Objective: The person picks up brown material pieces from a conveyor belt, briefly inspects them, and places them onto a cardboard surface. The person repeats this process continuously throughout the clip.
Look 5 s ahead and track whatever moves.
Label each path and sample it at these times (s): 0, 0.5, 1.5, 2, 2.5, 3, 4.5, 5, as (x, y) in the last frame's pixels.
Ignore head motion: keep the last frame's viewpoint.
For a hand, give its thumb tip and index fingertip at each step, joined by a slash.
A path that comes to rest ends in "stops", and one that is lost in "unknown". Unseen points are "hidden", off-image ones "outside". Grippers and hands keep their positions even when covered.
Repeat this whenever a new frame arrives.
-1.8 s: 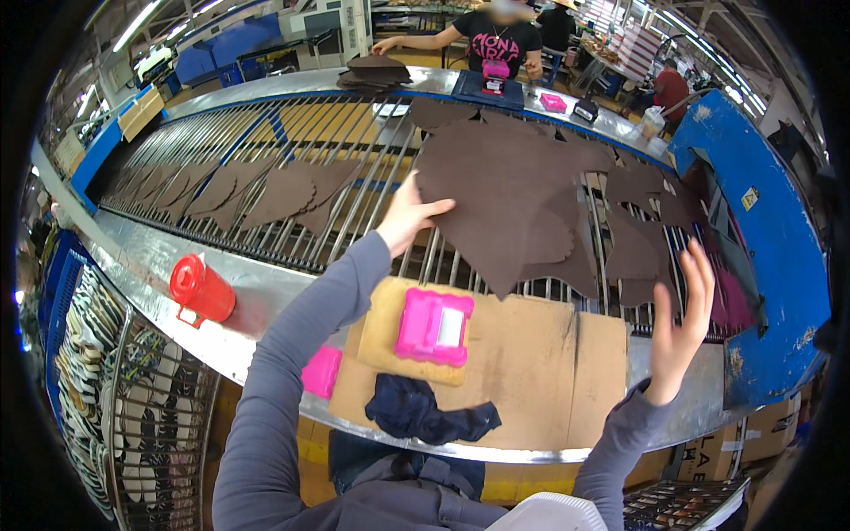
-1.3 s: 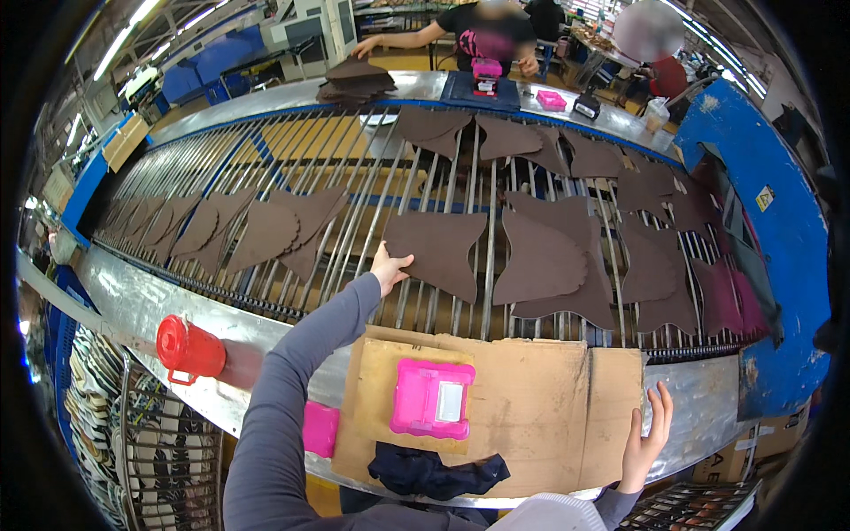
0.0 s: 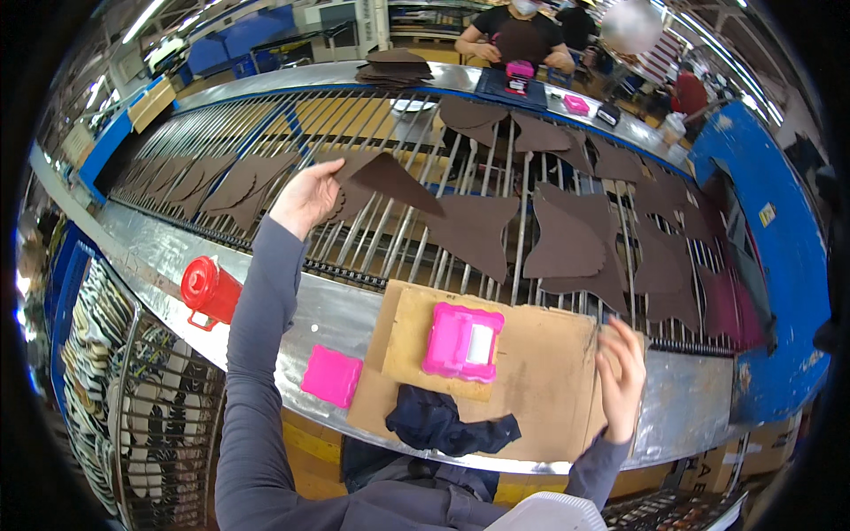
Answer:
brown scalloped material piece: (389, 183) (470, 211) (417, 275) (529, 334) (605, 345) (480, 231) hidden hidden
brown scalloped material piece: hidden hidden (310, 208) (310, 208) (310, 208) (310, 208) (482, 246) (426, 246)
left hand: (335, 159)/(346, 152) (374, 244)/(378, 190) (341, 290)/(338, 269) (454, 315)/(468, 299) (541, 326)/(554, 313) (436, 230)/(437, 213) (435, 239)/(454, 227) (348, 284)/(348, 273)
right hand: (603, 356)/(603, 338) (537, 271)/(544, 224) (500, 323)/(501, 289) (553, 361)/(569, 344) (658, 372)/(670, 359) (533, 260)/(530, 249) (532, 236)/(525, 196) (492, 335)/(494, 309)

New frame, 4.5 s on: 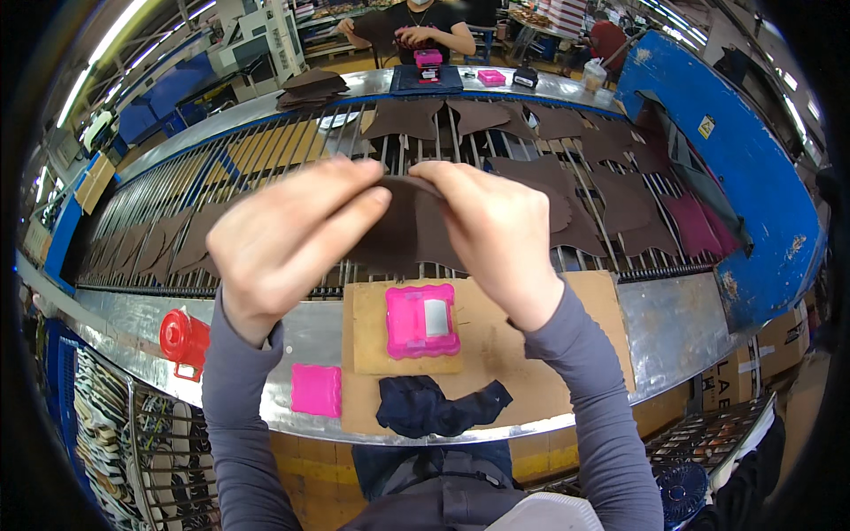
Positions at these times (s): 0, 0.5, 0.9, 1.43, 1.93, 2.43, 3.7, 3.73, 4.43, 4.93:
brown scalloped material piece: (402, 219) (359, 239) (339, 265) (406, 280) (527, 304) (543, 260) (446, 180) (446, 178) (461, 194) (461, 194)
brown scalloped material piece: (317, 210) (317, 210) (317, 210) (317, 210) (317, 210) (317, 210) (317, 210) (317, 210) (338, 208) (383, 134)
left hand: (347, 218)/(356, 202) (302, 290)/(300, 282) (293, 302)/(292, 292) (350, 301)/(350, 287) (459, 302)/(461, 287) (505, 229)/(516, 208) (421, 219)/(425, 211) (422, 218)/(425, 211) (321, 241)/(293, 235) (346, 133)/(350, 116)
right hand: (442, 197)/(423, 162) (445, 305)/(439, 279) (431, 304)/(424, 287) (483, 308)/(481, 293) (553, 326)/(558, 317) (656, 259)/(653, 244) (472, 207)/(473, 201) (473, 207)/(474, 201) (515, 255)/(509, 244) (487, 179)/(480, 118)

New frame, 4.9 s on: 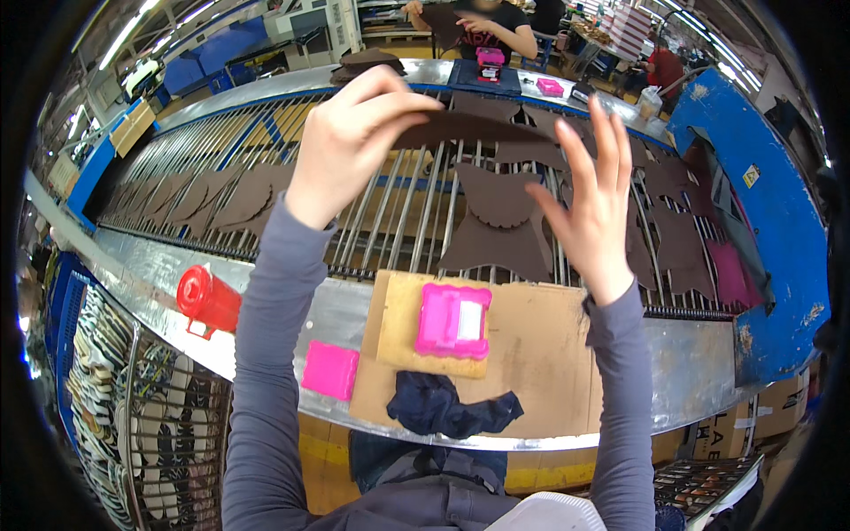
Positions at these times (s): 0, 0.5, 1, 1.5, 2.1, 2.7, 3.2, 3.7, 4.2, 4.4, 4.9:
brown scalloped material piece: (467, 129) (423, 233) (395, 260) (381, 271) (516, 320) (617, 307) (517, 188) (484, 219) (503, 217) stops
brown scalloped material piece: (280, 181) (280, 181) (280, 181) (280, 181) (280, 181) (280, 181) (280, 181) (280, 181) (295, 188) (290, 177) (427, 199)
left hand: (413, 118)/(421, 102) (365, 303)/(359, 260) (330, 293)/(328, 281) (324, 294)/(322, 283) (447, 307)/(455, 288) (543, 303)/(547, 289) (306, 224)/(306, 218) (272, 223)/(270, 231) (277, 224)/(272, 229) (291, 185)/(283, 194) (349, 243)/(353, 226)
right hand: (546, 190)/(553, 129) (518, 263)/(522, 230) (480, 299)/(477, 272) (473, 304)/(472, 289) (546, 335)/(551, 324) (657, 334)/(662, 321) (540, 213)/(540, 203) (521, 237)/(513, 237) (597, 262)/(592, 252) (586, 245)/(575, 228) (482, 264)/(482, 215)

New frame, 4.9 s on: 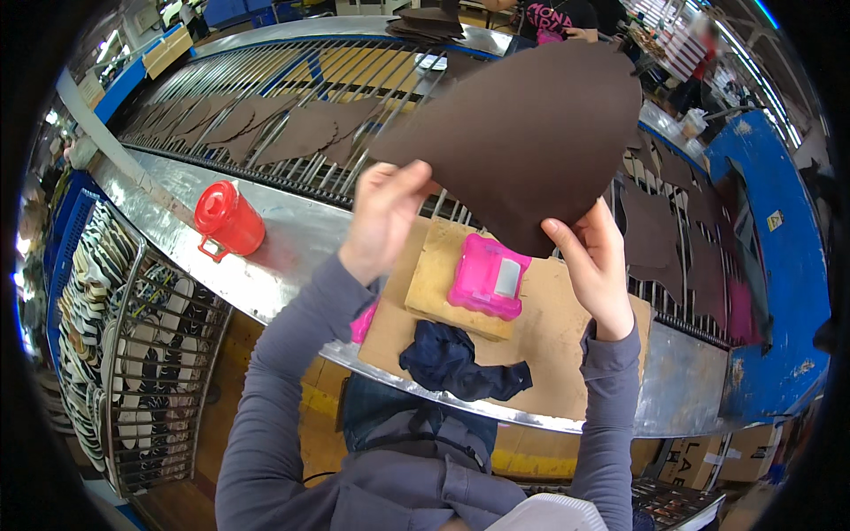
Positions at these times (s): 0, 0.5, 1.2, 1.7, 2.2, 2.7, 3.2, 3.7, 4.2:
brown scalloped material piece: (521, 139) (461, 216) (481, 227) (573, 294) (638, 284) (463, 109) (468, 146) (479, 167) (479, 167)
left hand: (419, 169)/(427, 154) (359, 227)/(353, 216) (390, 231)/(387, 217) (500, 265)/(498, 251) (574, 254)/(593, 244) (456, 141)/(456, 130) (456, 169)/(457, 164) (439, 183)/(436, 191) (333, 146)/(341, 149)
right hand: (546, 219)/(554, 173) (521, 251)/(521, 234) (537, 269)/(539, 259) (586, 320)/(593, 312) (707, 303)/(710, 281) (647, 306)/(656, 281) (648, 347)/(654, 330) (647, 348)/(652, 333) (634, 332)/(637, 318)

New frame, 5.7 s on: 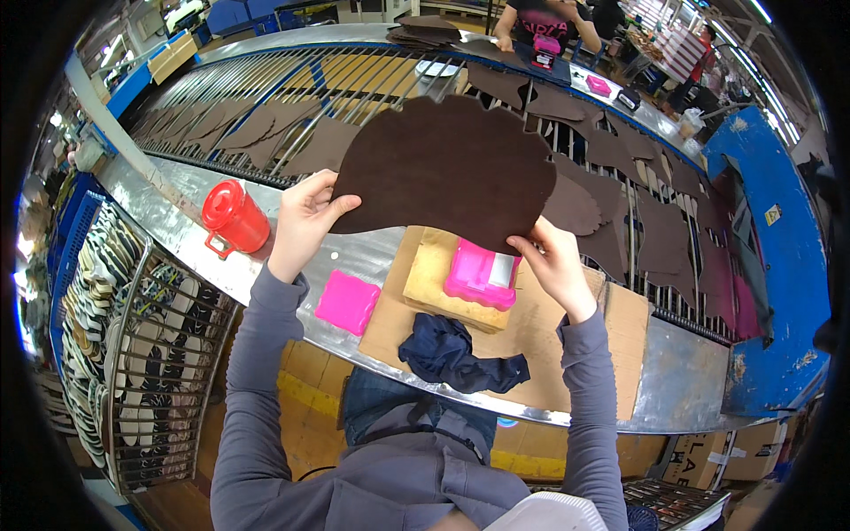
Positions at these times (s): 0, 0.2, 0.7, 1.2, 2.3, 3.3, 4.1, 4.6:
brown scalloped material piece: (448, 170) (431, 199) (446, 211) (546, 273) (469, 178) (493, 186) stops
brown scalloped material piece: (323, 145) (323, 145) (323, 145) (323, 145) (323, 145) (346, 131) (599, 185) (470, 171)
left hand: (352, 199)/(349, 188) (356, 202)/(350, 191) (371, 206)/(371, 194) (482, 238)/(488, 228) (426, 185)/(426, 168) (349, 124)/(344, 126) (502, 184)/(542, 174) (406, 220)/(405, 197)
right hand: (514, 241)/(513, 216) (501, 245)/(500, 226) (510, 256)/(510, 241) (559, 306)/(564, 300) (503, 211)/(505, 200) (593, 270)/(592, 258) (674, 222)/(735, 246) (556, 238)/(560, 219)

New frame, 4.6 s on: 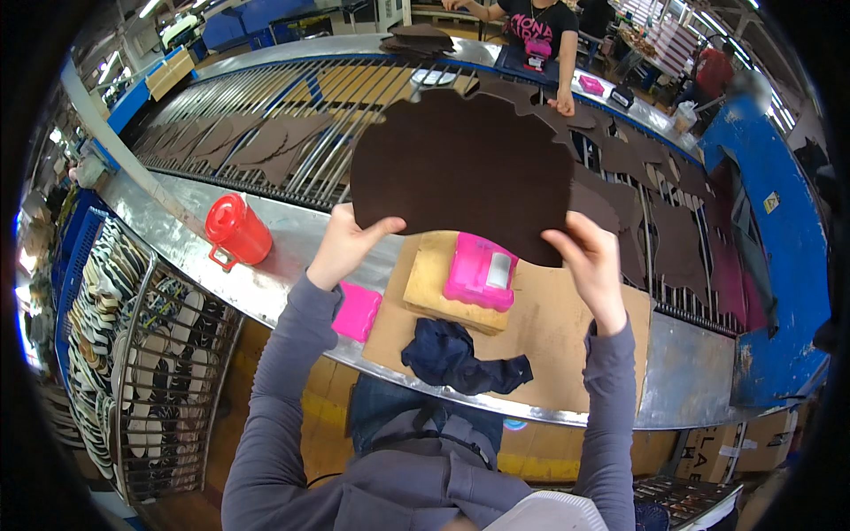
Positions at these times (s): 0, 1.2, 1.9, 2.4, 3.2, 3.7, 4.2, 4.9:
brown scalloped material piece: (461, 175) (507, 248) (629, 256) (523, 116) (513, 173) (518, 171) (518, 171) hidden
brown scalloped material piece: (397, 157) (397, 157) (397, 157) (397, 157) (397, 157) (417, 162) (406, 111) (441, 184)
left hand: (403, 226)/(401, 204) (442, 246)/(442, 228) (577, 242)/(593, 227) (485, 129)/(485, 124) (488, 189)/(487, 182) (410, 176)/(402, 179) (401, 138)/(391, 125) (382, 224)/(381, 213)
right hand: (550, 237)/(554, 218) (552, 289)/(555, 280) (697, 299)/(697, 280) (590, 160)/(589, 167) (538, 196)/(539, 193) (577, 237)/(571, 232) (572, 244)/(574, 221) (527, 235)/(531, 190)

